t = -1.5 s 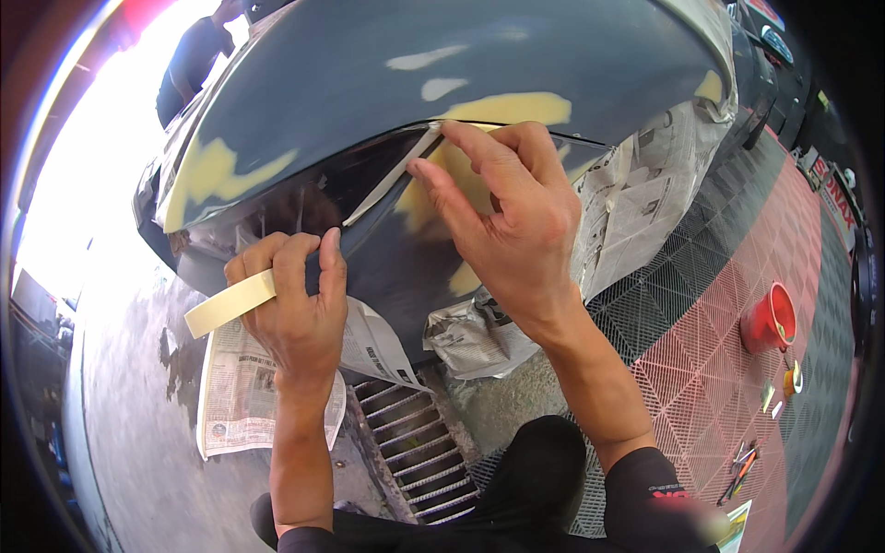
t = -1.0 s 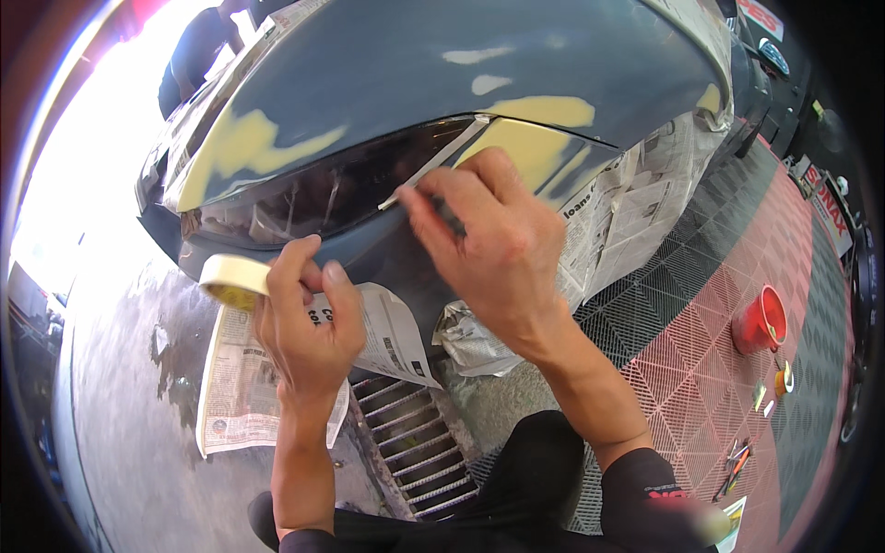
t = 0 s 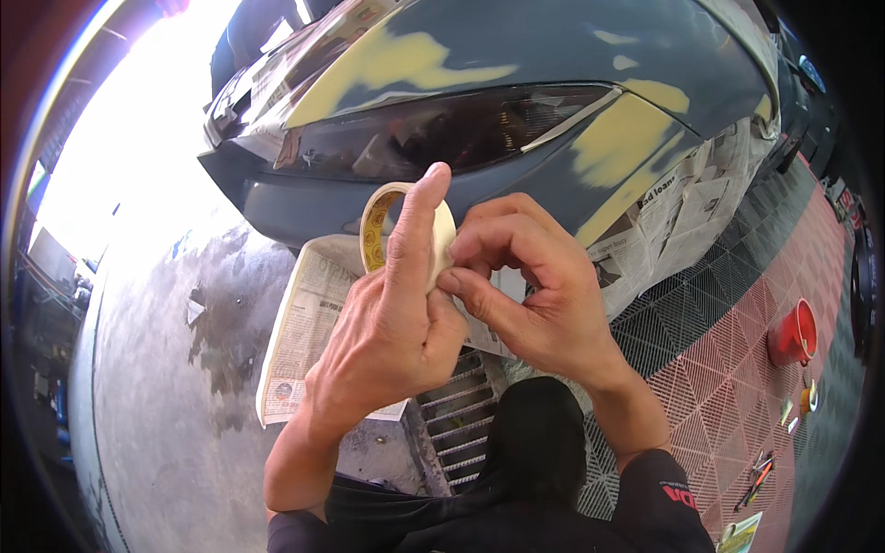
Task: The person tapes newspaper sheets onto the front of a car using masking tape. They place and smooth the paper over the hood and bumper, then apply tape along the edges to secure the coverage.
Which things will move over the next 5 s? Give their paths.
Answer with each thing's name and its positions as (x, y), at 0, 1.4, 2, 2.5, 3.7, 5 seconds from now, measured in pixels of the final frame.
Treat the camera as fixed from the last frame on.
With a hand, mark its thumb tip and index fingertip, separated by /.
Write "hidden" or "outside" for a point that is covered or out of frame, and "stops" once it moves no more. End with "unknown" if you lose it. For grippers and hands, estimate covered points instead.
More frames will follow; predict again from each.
masking tape roll: (404, 235) (349, 222) (252, 206) (257, 204) (262, 204) (278, 186)
left hand: (431, 290)/(423, 168) (337, 252)/(356, 174) (251, 154)/(267, 178) (253, 146)/(264, 176) (260, 155)/(275, 172) (298, 136)/(304, 145)
right hand: (453, 279)/(461, 257) (536, 160)/(528, 161) (618, 90)/(612, 109) (620, 92)/(613, 109) (602, 141)/(609, 108) (544, 163)/(540, 91)

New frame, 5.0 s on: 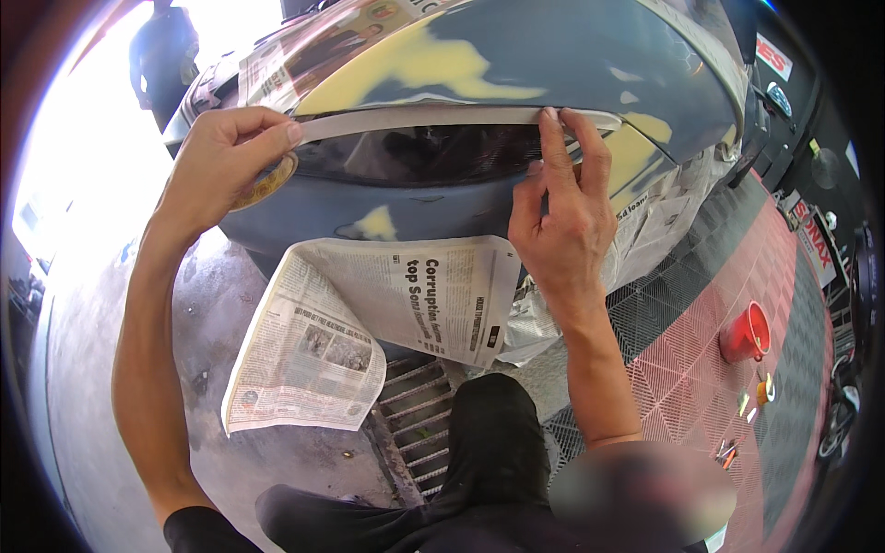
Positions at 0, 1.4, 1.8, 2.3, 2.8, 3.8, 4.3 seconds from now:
masking tape roll: (265, 181) hidden hidden hidden (216, 129) (235, 303) (181, 346)
newspaper sheet with 'Corruption' headline: (362, 318) (362, 318) (362, 318) (362, 318) (362, 318) (365, 320) (366, 346)
left hand: (296, 128)/(294, 140) (276, 130)/(271, 124) (287, 119)/(277, 123) (279, 120)/(272, 118) (273, 155)/(284, 140) (280, 321)/(273, 321) (220, 370)/(214, 369)
right hand: (537, 179)/(546, 113) (383, 196)/(393, 114) (376, 192)/(383, 113) (314, 191)/(298, 133) (301, 183)/(295, 120) (488, 257)/(511, 242) (539, 272)/(546, 268)

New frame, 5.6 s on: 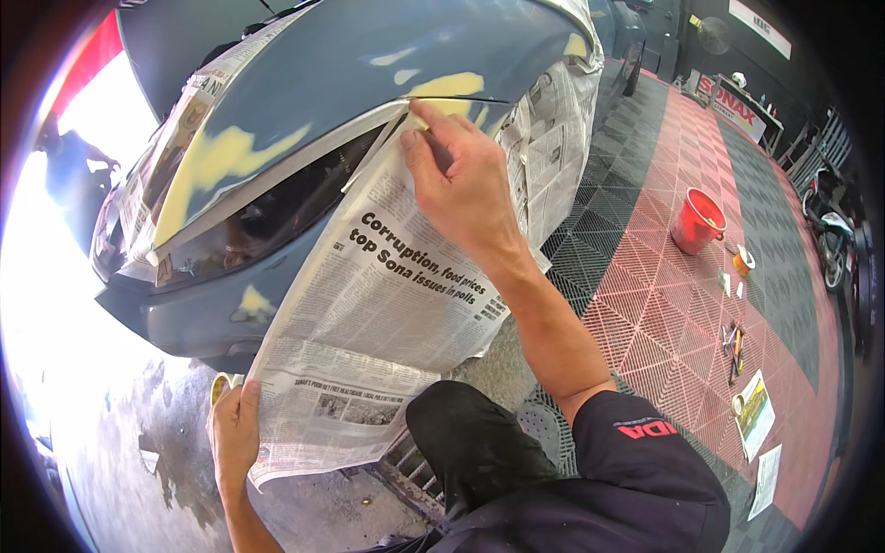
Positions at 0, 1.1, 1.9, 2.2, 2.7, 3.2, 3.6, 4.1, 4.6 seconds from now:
masking tape roll: (224, 388) (227, 387) (226, 384) (238, 383) (246, 381) (247, 384) (225, 384) (189, 386) (173, 359)
newspaper sheet with 'Corruption' headline: (371, 318) (374, 311) (369, 306) (370, 306) (376, 304) (366, 315) (353, 320) (343, 342) (329, 356)
left hand: (250, 379)/(252, 408) (251, 379)/(253, 407) (251, 378)/(254, 405) (266, 379)/(265, 406) (271, 378)/(269, 404) (274, 383)/(268, 412) (255, 388)/(246, 418) (210, 396)/(195, 425) (200, 374)/(185, 396)
right hand: (408, 140)/(411, 111) (426, 131)/(420, 105) (401, 121)/(412, 122) (398, 119)/(410, 119) (395, 133)/(400, 121) (387, 203)/(366, 190) (390, 217)/(362, 196) (388, 245)/(363, 206) (374, 260)/(360, 225)

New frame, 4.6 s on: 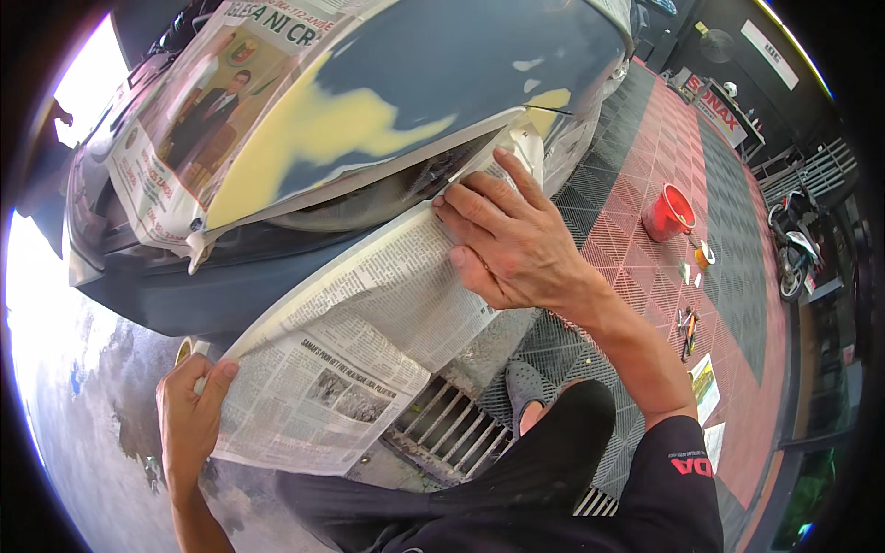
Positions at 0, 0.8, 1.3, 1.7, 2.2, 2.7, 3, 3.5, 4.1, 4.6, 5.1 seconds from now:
masking tape roll: (191, 351) (180, 350) (149, 347) (133, 357) (132, 337) (132, 330) (132, 323) (139, 307) (135, 296) (137, 286) (145, 282)
newspaper sheet with 'Corruption' headline: (364, 328) (331, 346) (323, 355) (321, 346) (314, 335) (315, 333) (312, 329) (309, 325) (300, 325) (292, 318) (279, 307)
left hand: (228, 364)/(210, 391) (193, 363)/(196, 376) (180, 367)/(176, 383) (176, 384)/(168, 394) (174, 362)/(168, 368) (172, 352)/(166, 361) (173, 344)/(166, 349) (180, 317)/(173, 322) (180, 300)/(176, 302) (184, 286)/(178, 291) (195, 276)/(188, 280)
right hand: (461, 249)/(440, 209) (435, 284)/(417, 234) (423, 287)/(408, 234) (419, 288)/(409, 231) (400, 306)/(382, 247) (392, 311)/(385, 244) (382, 318)/(383, 247) (356, 315)/(366, 246) (322, 320)/(341, 254) (304, 322)/(311, 258) (276, 323)/(290, 259)

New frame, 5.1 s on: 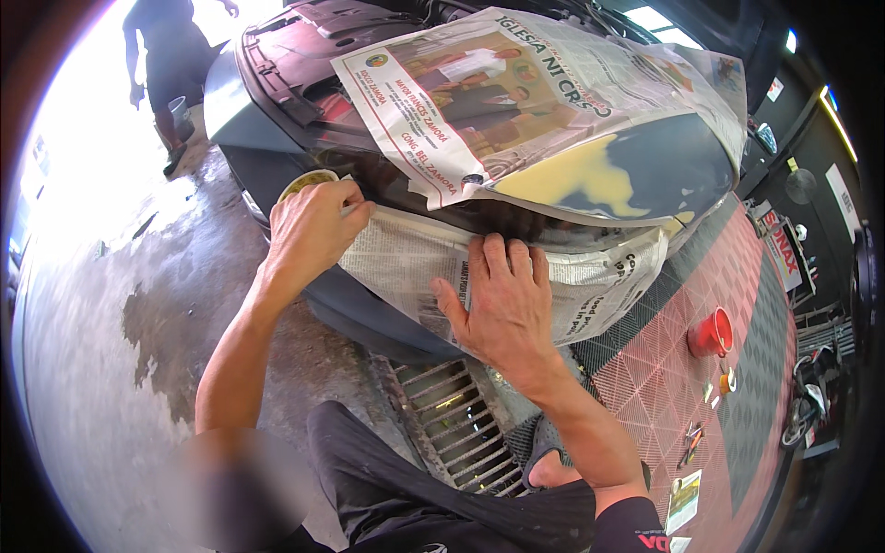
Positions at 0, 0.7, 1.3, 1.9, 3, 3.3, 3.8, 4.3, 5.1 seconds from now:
masking tape roll: (310, 187) (282, 260) (266, 316) (514, 298) (612, 210) (624, 214) (632, 196) (601, 241) (476, 385)
newspaper sheet with 'Corruption' headline: (445, 274) (484, 279) (470, 283) (496, 266) (492, 272) (493, 271) (494, 270) (512, 275) (514, 298)
left hand: (370, 209)/(353, 210) (323, 193)/(292, 200) (279, 300)/(260, 283) (548, 326)/(577, 306) (611, 219)/(643, 216) (625, 221)/(651, 212) (624, 218)/(651, 210) (606, 265)/(644, 250) (517, 397)/(538, 384)
right hand: (441, 284)/(478, 241) (385, 278)/(415, 231) (614, 266)/(616, 243) (646, 228)/(638, 229) (641, 225)/(642, 225) (643, 221)/(640, 223) (644, 226)/(637, 231) (622, 290)/(613, 297) (637, 336)/(624, 336)

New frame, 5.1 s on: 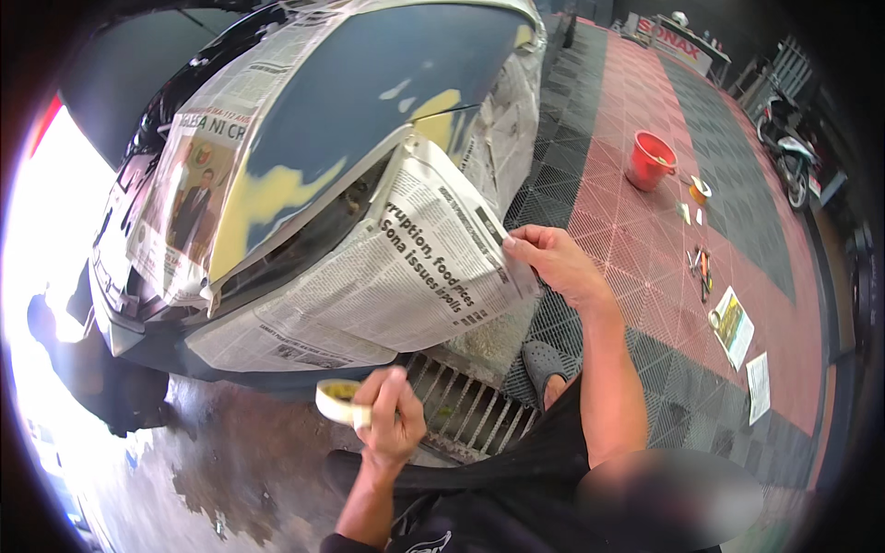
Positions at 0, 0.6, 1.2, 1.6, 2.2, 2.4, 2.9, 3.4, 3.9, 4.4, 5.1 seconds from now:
masking tape roll: (343, 402) (466, 172) (455, 188) (348, 238) (395, 397) (385, 373) (386, 402) (370, 505) hidden hidden (292, 460)
newspaper sheet with 'Corruption' headline: (387, 283) (399, 287) (398, 296) (401, 295) (335, 297) (338, 286) (342, 287) (340, 293) (340, 293) (353, 272) (360, 264)
torn newspaper piece: hidden hidden hidden hidden (438, 318) (443, 328) (404, 368) (332, 474) (375, 544) hidden hidden
left hand: (403, 383)/(394, 370) (484, 232)/(483, 227) (487, 230)/(489, 223) (430, 228)/(467, 206) (364, 378)/(378, 364) (354, 360)/(364, 346) (362, 386)/(366, 372) (339, 487)/(343, 481) (408, 537)/(409, 541) (359, 507)/(357, 509) (358, 405)/(298, 395)
right hand: (503, 240)/(498, 247) (493, 234)/(486, 248) (504, 258)/(484, 280) (507, 287)/(479, 287) (479, 320)/(463, 317) (483, 331)/(468, 330) (478, 363)/(468, 373) (475, 372)/(476, 382) (428, 309)/(424, 320) (452, 204)/(447, 210) (477, 169)/(474, 184)

